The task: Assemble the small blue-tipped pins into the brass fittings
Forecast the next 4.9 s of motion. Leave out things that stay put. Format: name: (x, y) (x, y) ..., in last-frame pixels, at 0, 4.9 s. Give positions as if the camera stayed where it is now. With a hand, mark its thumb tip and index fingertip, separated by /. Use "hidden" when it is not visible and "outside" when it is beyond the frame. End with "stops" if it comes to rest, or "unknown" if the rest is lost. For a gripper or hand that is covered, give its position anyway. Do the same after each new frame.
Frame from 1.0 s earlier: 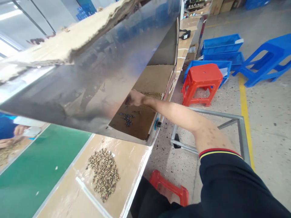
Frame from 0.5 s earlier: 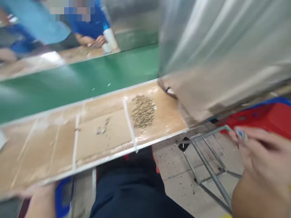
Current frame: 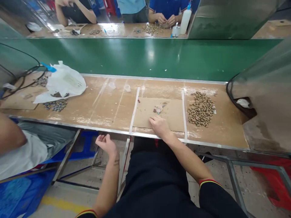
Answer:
left hand: (107, 133)/(102, 135) (149, 87)/(150, 88)
right hand: (151, 120)/(148, 122) (170, 98)/(168, 98)

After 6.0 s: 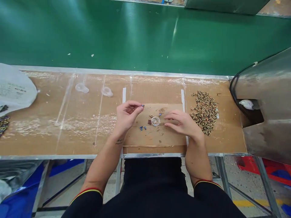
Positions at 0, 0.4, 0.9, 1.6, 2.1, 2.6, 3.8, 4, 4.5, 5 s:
blue-tipped pin: (143, 105) (145, 107) (145, 107) (157, 118) (157, 118) (157, 118) (147, 116) (144, 112) (149, 111) (152, 114)
thin wooden toothpick: hidden (158, 123) (154, 121) (169, 118) (167, 119) (166, 119) hidden hidden hidden hidden
left hand: (144, 107)/(140, 105) (146, 109)/(143, 107) (146, 109)/(142, 107) (159, 120)/(155, 117) (160, 120)/(155, 118) (159, 120)/(155, 119) (149, 118)/(143, 116) (148, 113)/(141, 112) (150, 110)/(147, 110) (152, 115)/(151, 114)
right hand: (163, 124)/(161, 120) (160, 123)/(159, 125) (155, 120)/(154, 123) (175, 116)/(175, 119) (171, 117)/(172, 120) (170, 117)/(170, 119) (204, 104)/(201, 105) (194, 111)/(192, 111) (191, 114)/(189, 117) (194, 107)/(194, 108)

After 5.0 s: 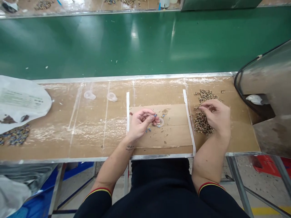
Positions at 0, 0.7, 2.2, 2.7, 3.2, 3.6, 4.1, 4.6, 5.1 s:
blue-tipped pin: (155, 115) (161, 120) (162, 122) (161, 123) (161, 123) (162, 122) (162, 124) (161, 122) (161, 121)
small brass fitting: (199, 107) (165, 119) (165, 121) stops
left hand: (155, 116)/(154, 115) (162, 121)/(158, 119) (163, 122)/(165, 121) (161, 125)/(160, 122) (161, 126)/(161, 126) (163, 124)/(165, 122) (162, 124)/(164, 124) (162, 123)/(163, 123) (161, 120)/(159, 129)
right hand: (197, 106)/(198, 107) (164, 120)/(163, 119) (165, 121)/(163, 122) (163, 123)/(162, 124) (162, 123)/(162, 124) (165, 121)/(164, 122) (163, 124)/(163, 125) (164, 123)/(162, 123) (165, 120)/(161, 119)

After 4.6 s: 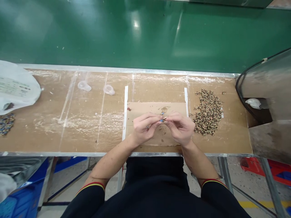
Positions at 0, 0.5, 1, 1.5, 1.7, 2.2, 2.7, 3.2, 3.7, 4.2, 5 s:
left hand: (162, 121)/(163, 122) (161, 118)/(158, 127) (162, 119)/(161, 126) (161, 117)/(157, 128) (160, 118)/(158, 129) (160, 121)/(162, 127) (163, 124)/(165, 125) stops

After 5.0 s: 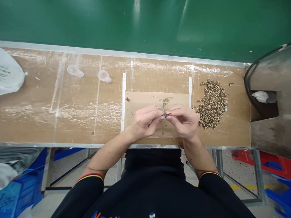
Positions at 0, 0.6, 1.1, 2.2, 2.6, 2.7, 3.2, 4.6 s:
blue-tipped pin: (164, 116) (164, 117) (163, 120) (165, 120) (141, 107) (116, 107) (46, 105) (46, 105)
small brass fitting: (167, 114) (166, 116) (165, 119) (169, 119) (144, 106) (118, 106) (49, 107) (49, 107)
left hand: (165, 118)/(166, 118) (164, 119)/(166, 119) (164, 119)/(166, 120) (167, 121)/(167, 118) (137, 110)/(138, 112) (113, 108)/(114, 111) (112, 117)/(113, 125) (142, 118)/(142, 118)
right hand: (164, 116)/(164, 116) (163, 117)/(163, 117) (163, 119)/(162, 115) (168, 120)/(167, 116) (179, 112)/(179, 111) (185, 111)/(185, 110) (182, 108)/(181, 115) (159, 112)/(158, 114)

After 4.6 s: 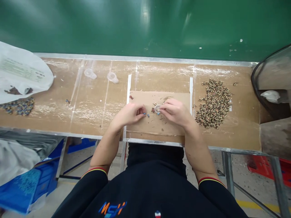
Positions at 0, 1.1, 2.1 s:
thin wooden toothpick: hidden (159, 107) (169, 108)
blue-tipped pin: (145, 113) (148, 102) (159, 109)
left hand: (143, 115)/(143, 115) (152, 104)/(146, 104) (159, 112)/(158, 112)
right hand: (159, 109)/(158, 111) (160, 107)/(160, 110) (177, 106)/(177, 109)

